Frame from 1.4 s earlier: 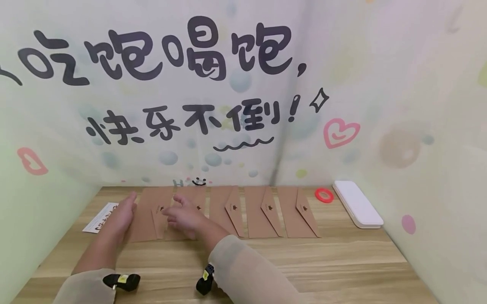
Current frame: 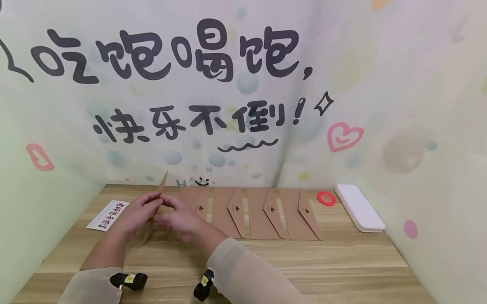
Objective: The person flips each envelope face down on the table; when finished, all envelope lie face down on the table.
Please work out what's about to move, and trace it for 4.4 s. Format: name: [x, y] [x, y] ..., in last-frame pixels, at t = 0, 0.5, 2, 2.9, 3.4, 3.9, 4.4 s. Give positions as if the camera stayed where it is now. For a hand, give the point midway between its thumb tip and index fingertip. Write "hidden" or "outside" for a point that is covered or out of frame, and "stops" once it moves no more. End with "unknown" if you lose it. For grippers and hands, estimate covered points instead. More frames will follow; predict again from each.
left hand: [162, 195] [152, 190] [138, 200] [183, 195] [187, 201] [188, 202] [198, 200]
right hand: [156, 205] [152, 209] [166, 212] [212, 198] [210, 202] [210, 203] [206, 202]

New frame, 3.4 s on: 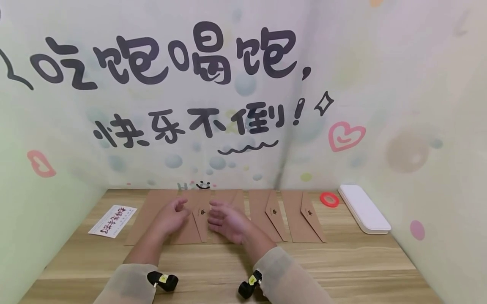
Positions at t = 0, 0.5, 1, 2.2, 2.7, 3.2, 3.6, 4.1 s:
left hand: [188, 204] [189, 205] [198, 204] [190, 193] [178, 200] [181, 205] [182, 200] [205, 198]
right hand: [210, 205] [211, 206] [206, 205] [199, 211] [207, 209] [210, 208] [211, 205] [231, 195]

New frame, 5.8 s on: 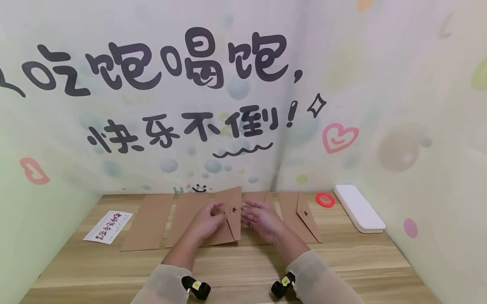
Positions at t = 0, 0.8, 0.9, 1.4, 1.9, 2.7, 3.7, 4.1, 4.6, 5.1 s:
left hand: [224, 208] [233, 204] [233, 203] [228, 200] [218, 202] [220, 209] [240, 204] [257, 204] [258, 207] [258, 209]
right hand: [244, 205] [232, 208] [230, 208] [229, 212] [240, 208] [244, 205] [254, 201] [275, 201] [280, 203] [279, 205]

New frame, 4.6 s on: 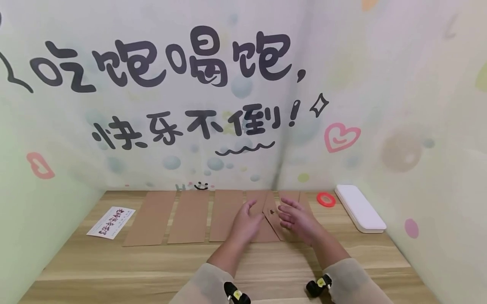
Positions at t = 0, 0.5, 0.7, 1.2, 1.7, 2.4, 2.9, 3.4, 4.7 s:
left hand: [259, 205] [260, 207] [260, 208] [271, 214] [278, 211] [266, 204] [257, 209] [253, 210] [295, 213]
right hand: [281, 202] [280, 203] [282, 203] [281, 203] [274, 204] [274, 207] [281, 205] [283, 205] [325, 202]

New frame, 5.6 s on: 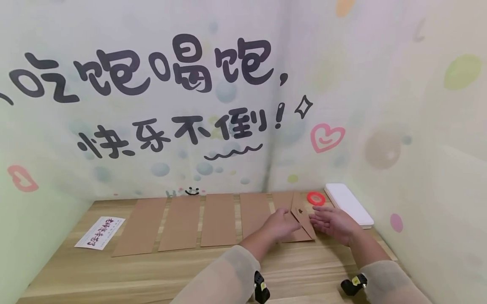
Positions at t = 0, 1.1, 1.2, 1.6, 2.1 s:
left hand: [294, 215] [306, 213] [303, 212] [292, 212] [286, 220]
right hand: [314, 210] [302, 208] [301, 208] [303, 211] [313, 208]

